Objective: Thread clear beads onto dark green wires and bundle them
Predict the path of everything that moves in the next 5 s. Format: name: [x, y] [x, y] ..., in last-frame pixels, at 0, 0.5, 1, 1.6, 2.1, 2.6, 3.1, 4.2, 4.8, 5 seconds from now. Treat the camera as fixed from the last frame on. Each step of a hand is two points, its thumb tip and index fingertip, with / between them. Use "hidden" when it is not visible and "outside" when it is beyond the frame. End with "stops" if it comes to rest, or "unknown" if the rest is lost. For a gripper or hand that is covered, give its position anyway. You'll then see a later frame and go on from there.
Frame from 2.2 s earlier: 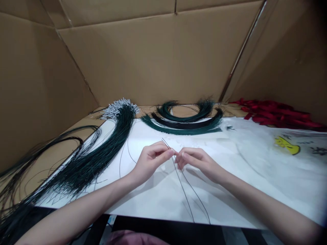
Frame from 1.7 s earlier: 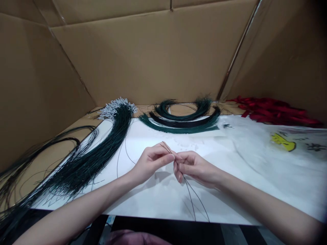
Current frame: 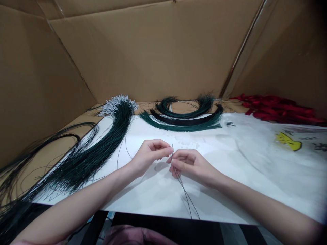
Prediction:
pair of dark green wires: [181, 182] [186, 183] [187, 184] [195, 182] [196, 182] [197, 183] [198, 184] [195, 184] stops
left hand: [174, 151]/[171, 154] [167, 140]/[167, 142] [168, 141]/[169, 144] [169, 154]/[169, 155] [170, 154]/[170, 156] [170, 156]/[169, 157] [172, 156]/[169, 157] [172, 162]/[169, 154] stops

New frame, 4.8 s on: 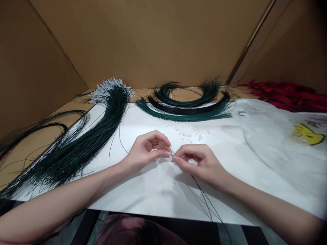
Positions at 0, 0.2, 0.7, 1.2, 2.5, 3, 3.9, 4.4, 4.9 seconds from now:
small clear bead: hidden hidden hidden hidden [167, 133] [166, 149] [166, 151] stops
left hand: [172, 156]/[168, 147] [172, 156]/[169, 147] [171, 153]/[169, 147] [170, 151]/[172, 146] [167, 135]/[165, 136] [166, 148]/[166, 148] [167, 150]/[167, 150] [167, 152]/[169, 152] [167, 152]/[170, 152]
right hand: [174, 159]/[176, 166] [175, 159]/[176, 166] [173, 156]/[174, 159] [172, 157]/[174, 154] [172, 156]/[177, 160] [172, 156]/[176, 159] [173, 158]/[176, 162] [175, 161]/[176, 164] [176, 162]/[177, 166]

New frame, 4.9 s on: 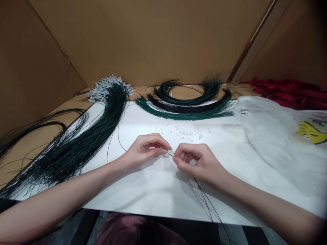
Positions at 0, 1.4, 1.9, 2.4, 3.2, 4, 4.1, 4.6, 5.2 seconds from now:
left hand: [166, 151]/[170, 151] [168, 153]/[172, 151] [169, 153]/[172, 149] [170, 154]/[173, 151] [169, 150]/[171, 143] [161, 131]/[163, 133] [161, 131]/[162, 133] [165, 144]/[162, 139] [166, 151]/[166, 141]
right hand: [176, 161]/[177, 166] [176, 161]/[177, 166] [176, 161]/[178, 166] [174, 159]/[175, 164] [169, 159]/[176, 158] [171, 156]/[173, 159] [172, 156]/[174, 160] [173, 154]/[175, 158] [174, 154]/[175, 159]

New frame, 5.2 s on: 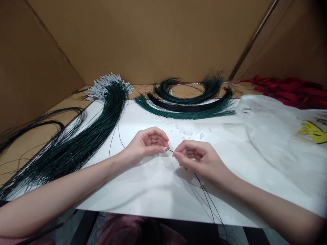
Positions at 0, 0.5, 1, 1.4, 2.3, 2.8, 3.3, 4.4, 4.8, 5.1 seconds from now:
left hand: [167, 151]/[166, 141] [167, 152]/[167, 141] [168, 153]/[167, 141] [170, 152]/[169, 144] [169, 150]/[170, 146] [169, 153]/[169, 144] [170, 154]/[170, 145] [169, 156]/[170, 141] [170, 156]/[169, 142] [172, 155]/[171, 144]
right hand: [175, 155]/[176, 160] [175, 155]/[177, 161] [175, 156]/[177, 162] [177, 159]/[178, 163] [176, 158]/[178, 162] [177, 158]/[179, 163] [176, 157]/[178, 163] [176, 157]/[179, 163] [176, 158]/[180, 164] [177, 159]/[181, 165]

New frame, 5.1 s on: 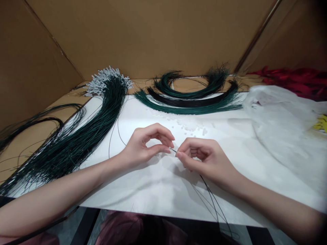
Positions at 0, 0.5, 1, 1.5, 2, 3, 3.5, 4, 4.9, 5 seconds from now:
left hand: [173, 152]/[172, 140] [173, 150]/[174, 148] [174, 151]/[175, 147] [175, 153]/[174, 142] [173, 154]/[173, 143] [172, 150]/[175, 138] [171, 147]/[172, 136] [168, 136]/[171, 130] [170, 136]/[167, 134] [171, 143]/[168, 137]
right hand: [178, 156]/[182, 162] [179, 158]/[182, 163] [179, 157]/[181, 162] [179, 156]/[180, 162] [178, 156]/[180, 162] [175, 153]/[176, 149] [176, 140]/[177, 150] [174, 151]/[177, 155] [173, 149]/[176, 155] [173, 148]/[176, 154]

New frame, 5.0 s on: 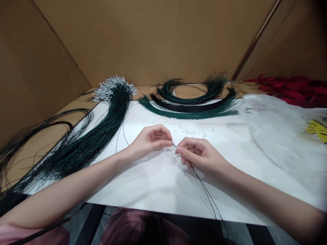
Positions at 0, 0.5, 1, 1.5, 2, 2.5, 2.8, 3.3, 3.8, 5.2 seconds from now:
small clear bead: [172, 143] [172, 146] [172, 148] [172, 149] [172, 150] [172, 150] [173, 151] [174, 151] [175, 152] hidden
left hand: [173, 145]/[170, 140] [173, 148]/[171, 140] [173, 147]/[173, 143] [173, 150]/[171, 145] [173, 151]/[170, 147] [173, 152]/[172, 149] [174, 153]/[172, 151] [176, 155]/[173, 149] [177, 155]/[174, 149] [173, 138]/[174, 135]
right hand: [175, 150]/[178, 155] [177, 153]/[180, 158] [178, 154]/[180, 160] [179, 155]/[182, 161] [178, 155]/[181, 162] [178, 156]/[181, 162] [179, 157]/[183, 164] [180, 157]/[183, 163] [179, 158]/[182, 164] [176, 153]/[180, 157]

